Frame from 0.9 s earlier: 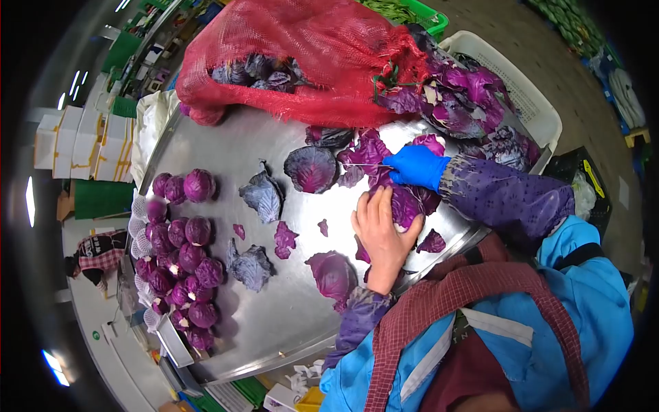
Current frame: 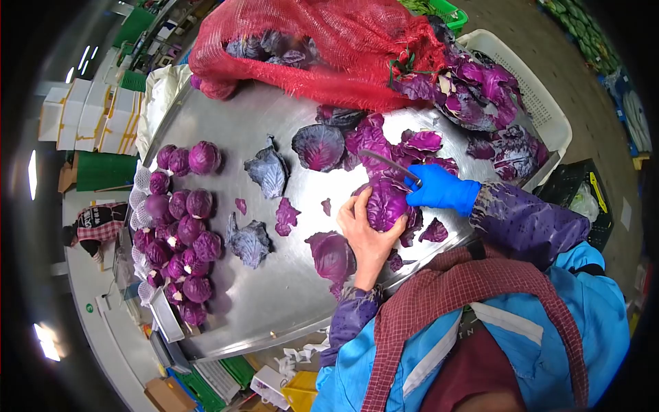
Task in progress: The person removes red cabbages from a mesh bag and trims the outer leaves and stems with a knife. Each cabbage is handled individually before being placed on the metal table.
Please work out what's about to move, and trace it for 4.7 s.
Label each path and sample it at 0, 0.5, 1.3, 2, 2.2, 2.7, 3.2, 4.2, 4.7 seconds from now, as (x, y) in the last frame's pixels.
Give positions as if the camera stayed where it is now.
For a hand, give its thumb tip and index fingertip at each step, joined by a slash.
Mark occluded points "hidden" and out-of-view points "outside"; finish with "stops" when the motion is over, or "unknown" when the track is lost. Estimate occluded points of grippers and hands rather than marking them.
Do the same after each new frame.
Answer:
red cabbage head: (384, 204) (390, 207) (386, 207) (365, 209) (363, 209) (361, 202) (365, 195) (367, 196) (389, 181)
small knife: (393, 166) (396, 164) (393, 165) (440, 145) (427, 154) (385, 183) (377, 176) (430, 106) (381, 148)
large purple outer cabbage leaf: hidden hidden hidden hidden hidden hidden (385, 176) (431, 147) (440, 120)
left hand: (401, 219)/(369, 190) (406, 220)/(374, 196) (414, 220)/(382, 192) (373, 220)/(347, 201) (370, 215)/(339, 198) (362, 206)/(336, 193) (347, 197)/(342, 192) (332, 201)/(347, 188) (393, 206)/(345, 190)
right hand: (405, 198)/(409, 188) (410, 184)/(416, 177) (407, 186)/(413, 183) (442, 165)/(440, 161) (406, 186)/(407, 152) (389, 205)/(384, 188) (387, 199)/(389, 170) (452, 128)/(439, 107) (404, 193)/(389, 150)

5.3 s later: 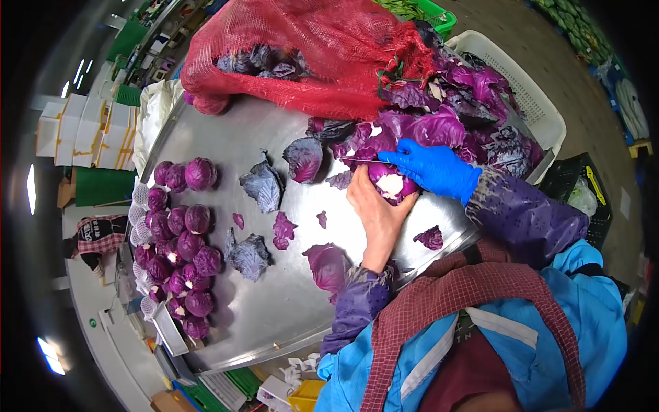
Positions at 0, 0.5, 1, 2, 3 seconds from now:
red cabbage head: (390, 180) (389, 200) (391, 193) (346, 217) (340, 229)
small knife: (373, 161) (414, 104) (389, 162) hidden (361, 159)
left hand: (411, 194)/(365, 166) (408, 219)/(362, 188) (410, 214)/(375, 181) (318, 232)/(337, 204) (302, 253)/(325, 216)
right hand: (405, 172)/(384, 155) (423, 126)/(422, 111) (411, 178)/(411, 171) (362, 220)/(344, 188) (354, 174)/(347, 156)

